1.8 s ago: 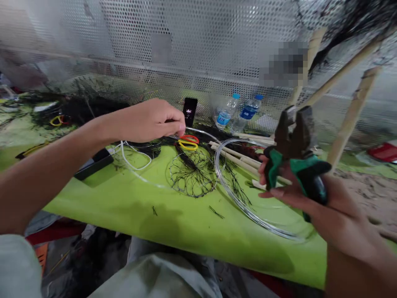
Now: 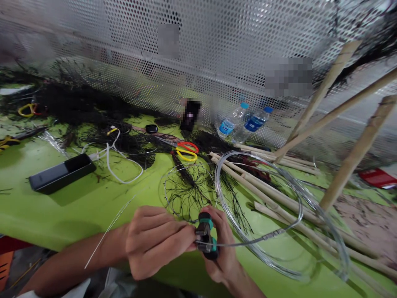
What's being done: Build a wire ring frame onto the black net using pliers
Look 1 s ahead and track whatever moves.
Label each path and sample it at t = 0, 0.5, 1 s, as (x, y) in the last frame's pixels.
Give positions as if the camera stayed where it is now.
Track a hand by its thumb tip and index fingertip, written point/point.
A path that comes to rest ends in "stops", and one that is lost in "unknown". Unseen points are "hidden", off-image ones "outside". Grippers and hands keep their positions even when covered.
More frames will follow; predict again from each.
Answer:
left hand: (192, 247)/(191, 235) (194, 243)/(191, 236) (193, 238)/(192, 235)
right hand: (202, 243)/(204, 211) (202, 241)/(203, 210) (203, 234)/(204, 205)

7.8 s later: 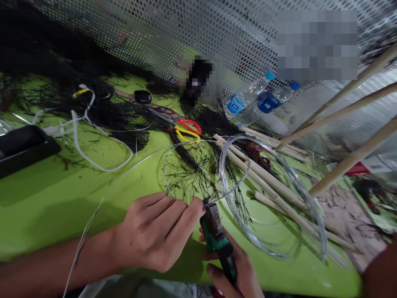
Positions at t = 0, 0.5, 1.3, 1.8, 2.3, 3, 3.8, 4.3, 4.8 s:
green-handled pliers: (216, 238) (216, 234) (215, 231) (211, 223) (217, 218) (207, 213) (188, 199) (187, 201) (200, 220)
curved length of silver wire: (183, 143) (181, 142) (181, 143) (179, 144) (179, 147) (172, 147) (144, 169) (142, 170) (195, 156)
left hand: (191, 213)/(200, 202) (191, 208)/(201, 199) (190, 206)/(200, 197) (195, 198)/(196, 196) (193, 196)/(197, 195) (194, 194)/(194, 195) outside/(274, 293) unknown
right hand: (208, 264)/(205, 225) (210, 254)/(199, 224) (207, 249)/(203, 225) (197, 231)/(197, 227) (201, 222)/(197, 218) (195, 221)/(193, 216) (180, 207)/(185, 198) (178, 211)/(183, 198) (184, 214)/(185, 206)

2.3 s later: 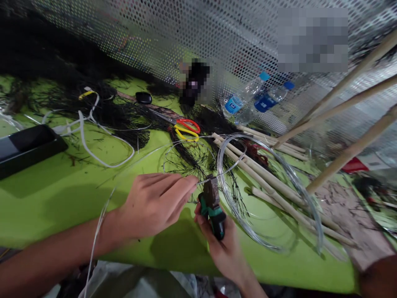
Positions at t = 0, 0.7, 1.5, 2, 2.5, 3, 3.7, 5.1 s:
green-handled pliers: (213, 208) (204, 204) (186, 192) (186, 193) (197, 209) (215, 239) (246, 214) (233, 173)
curved length of silver wire: (177, 142) (171, 144) (145, 166) (144, 167) (193, 152) (190, 159) outside (176, 133)
left hand: (190, 186)/(194, 186) (191, 184)/(191, 186) (272, 296)/(270, 283) unknown
right hand: (199, 214)/(196, 212) (193, 214)/(192, 210) (180, 202)/(184, 193) (178, 205)/(182, 193) (183, 206)/(184, 199) (199, 239)/(197, 236) (231, 207)/(211, 194) (226, 177)/(234, 169)

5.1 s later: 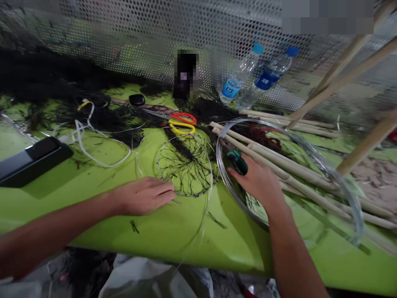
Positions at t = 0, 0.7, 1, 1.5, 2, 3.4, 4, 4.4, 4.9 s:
green-handled pliers: (236, 161) (240, 172) stops
curved length of silver wire: (167, 127) (167, 142) (166, 143) (162, 144) (164, 140) (106, 153) (100, 169) (116, 148) (81, 189)
left hand: (170, 199)/(167, 200) (168, 205)/(174, 203) (165, 205)/(167, 200) (166, 206)/(164, 205) (164, 210)/(160, 208) (186, 166)/(205, 149) (177, 138)/(175, 137) (204, 168)/(207, 160) (199, 170)/(193, 171)
right hand: (230, 166)/(239, 157) (190, 226)/(187, 213) (188, 213)/(194, 222) (187, 212)/(201, 221) (214, 186)/(227, 195) (235, 191)/(219, 173) (240, 212)/(222, 202) (224, 203)/(216, 199) (216, 189)/(214, 195)

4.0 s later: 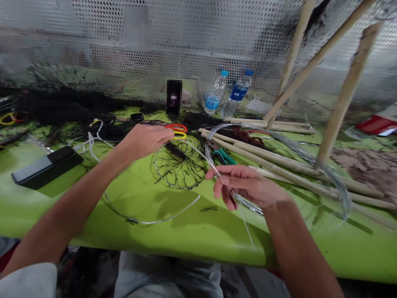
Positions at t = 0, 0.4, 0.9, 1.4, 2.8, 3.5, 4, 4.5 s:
curved length of silver wire: (109, 157) (121, 143) (93, 175) (113, 178) (104, 181) (110, 182) (109, 178) (107, 171)
left hand: (169, 136)/(168, 138) (193, 159)/(196, 153) (190, 161)/(185, 165) (192, 168)/(189, 172) (181, 162)/(180, 165) (187, 165)/(185, 167) (186, 162)/(186, 165) (179, 147)/(185, 147)
right hand: (219, 179)/(208, 179) (208, 177)/(204, 180) (203, 171)/(204, 180) (199, 171)/(201, 182) (192, 161)/(192, 167) (195, 166)/(198, 175) (213, 157)/(219, 166) unknown

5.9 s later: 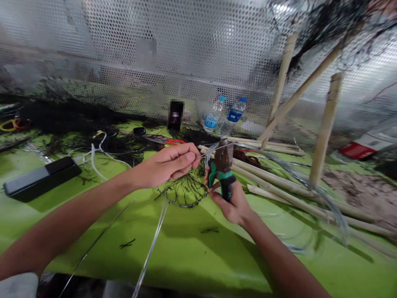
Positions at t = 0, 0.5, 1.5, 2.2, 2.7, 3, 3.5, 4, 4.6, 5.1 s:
green-handled pliers: (222, 170) (219, 178) (214, 177) (220, 190) (221, 192) (220, 191) (220, 191) (206, 170) (196, 163) (215, 161)
curved length of silver wire: (102, 234) (97, 241) (98, 199) (103, 202) (105, 202) (105, 203) (108, 203) (114, 192) (87, 237) (84, 210)
left hand: (198, 154)/(194, 168) (202, 161)/(202, 169) (182, 159)/(189, 164) (189, 174)/(202, 172) (188, 175)/(206, 170) (185, 175)/(204, 171) (188, 177)/(205, 177) (186, 156)/(189, 158) (180, 147)/(181, 147) (180, 140)/(181, 142)
right hand: (208, 191)/(206, 182) (209, 193)/(205, 174) (198, 199)/(191, 185) (196, 204)/(194, 184) (194, 205)/(194, 186) (194, 203)/(196, 187) (195, 201)/(200, 194) (192, 181)/(195, 182) (190, 177)/(191, 180) (212, 175)/(212, 177)

